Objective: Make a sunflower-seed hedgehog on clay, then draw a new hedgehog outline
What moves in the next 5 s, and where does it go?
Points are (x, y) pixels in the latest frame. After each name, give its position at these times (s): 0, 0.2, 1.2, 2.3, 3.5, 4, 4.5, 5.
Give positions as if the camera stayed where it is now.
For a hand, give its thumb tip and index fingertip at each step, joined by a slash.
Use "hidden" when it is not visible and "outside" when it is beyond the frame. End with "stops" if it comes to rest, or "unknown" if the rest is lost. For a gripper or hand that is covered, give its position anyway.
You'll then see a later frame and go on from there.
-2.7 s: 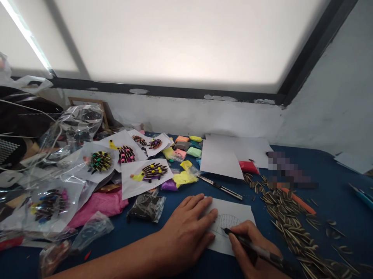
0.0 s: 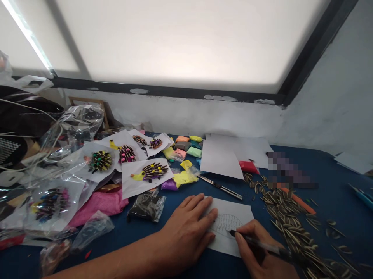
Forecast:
black pen: (268, 247) (269, 247) (272, 246) (277, 245) (278, 243) (278, 242) (277, 244) (285, 246)
right hand: (236, 230)/(237, 241) (238, 230)/(240, 241) (241, 232)/(243, 245) (244, 230)/(245, 242) (245, 227)/(246, 237) (244, 225)/(245, 236) (246, 227)/(247, 239) (251, 229)/(251, 240)

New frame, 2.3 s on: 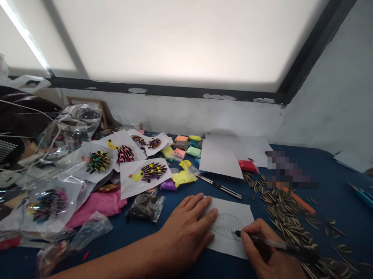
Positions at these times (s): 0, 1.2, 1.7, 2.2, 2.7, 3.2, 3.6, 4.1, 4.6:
black pen: (276, 245) (278, 243) (278, 242) (277, 244) (285, 246) stops

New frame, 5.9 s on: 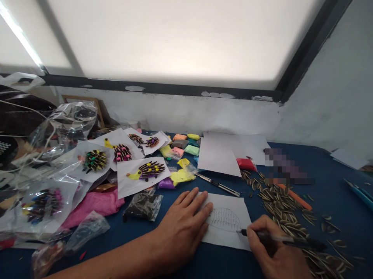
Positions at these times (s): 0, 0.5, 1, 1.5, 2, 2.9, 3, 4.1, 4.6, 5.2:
black pen: (283, 239) (283, 236) (289, 240) (274, 243) (270, 243) (275, 242) (274, 242) (282, 241) (279, 240) (284, 237)
right hand: (249, 226)/(251, 237) (249, 224)/(252, 235) (251, 224)/(253, 236) (240, 227)/(241, 238) (236, 225)/(237, 236) (241, 226)/(243, 238) (240, 226)/(242, 238) (245, 225)/(248, 238) (244, 225)/(247, 238) (249, 225)/(251, 235)

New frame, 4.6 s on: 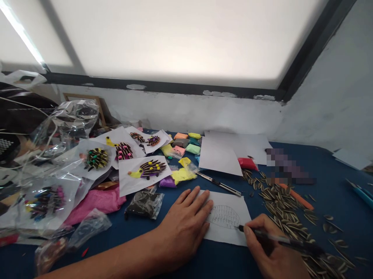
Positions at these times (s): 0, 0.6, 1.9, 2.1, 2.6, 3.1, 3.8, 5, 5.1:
black pen: (281, 239) (286, 236) (290, 240) (275, 245) (266, 242) (266, 243) (271, 243) stops
right hand: (246, 225)/(248, 237) (250, 224)/(253, 234) (250, 224)/(252, 235) (241, 228)/(243, 239) (235, 227)/(236, 237) stops

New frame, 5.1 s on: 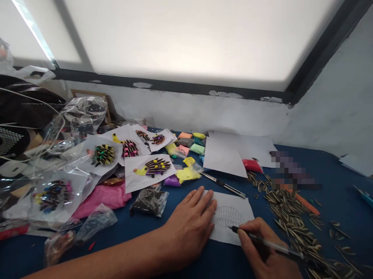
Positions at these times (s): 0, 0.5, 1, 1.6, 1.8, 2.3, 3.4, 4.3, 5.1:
black pen: (276, 248) (265, 246) (266, 247) (265, 247) (264, 248) (264, 249) (307, 234) (301, 246) (293, 256)
white paper with hedgehog outline: (226, 217) (226, 217) (226, 217) (226, 217) (226, 217) (226, 217) (228, 221) (234, 237) (230, 232)
left hand: (215, 224)/(217, 204) (215, 224)/(217, 204) (215, 224)/(217, 204) (215, 225)/(217, 204) (215, 224)/(217, 204) (215, 224)/(217, 204) (208, 212)/(215, 196) (207, 248)/(211, 209) (210, 254)/(223, 229)
right hand: (238, 229)/(240, 238) (233, 227)/(233, 234) (234, 229)/(235, 237) (233, 229)/(231, 233) (233, 229)/(231, 234) (233, 230)/(232, 236) (271, 216)/(260, 213) (268, 236)/(257, 237) (249, 240)/(253, 257)

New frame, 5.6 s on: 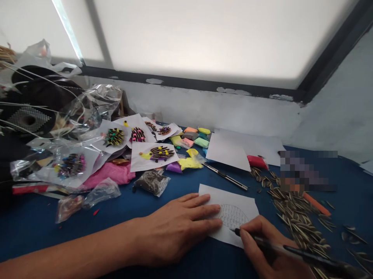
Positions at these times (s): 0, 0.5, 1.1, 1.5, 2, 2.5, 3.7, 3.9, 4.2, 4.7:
black pen: (283, 250) (281, 249) (281, 250) (308, 237) (275, 216) (277, 224) (272, 226) (279, 225) (275, 225) (273, 226)
white paper with hedgehog outline: (228, 215) (228, 214) (228, 215) (226, 206) (225, 205) (226, 202) stops
left hand: (207, 236)/(228, 227) (208, 237)/(224, 228) (209, 237)/(223, 227) (209, 230)/(223, 214) (215, 221)/(225, 204) (215, 217)/(226, 203) stops
right hand: (241, 228)/(240, 242) (238, 228)/(236, 238) (240, 231)/(239, 243) (251, 218)/(254, 233) (239, 207)/(243, 222) (240, 211)/(240, 224) (237, 212)/(237, 223) (238, 211)/(240, 224) (237, 213)/(237, 223) (236, 212)/(237, 223)

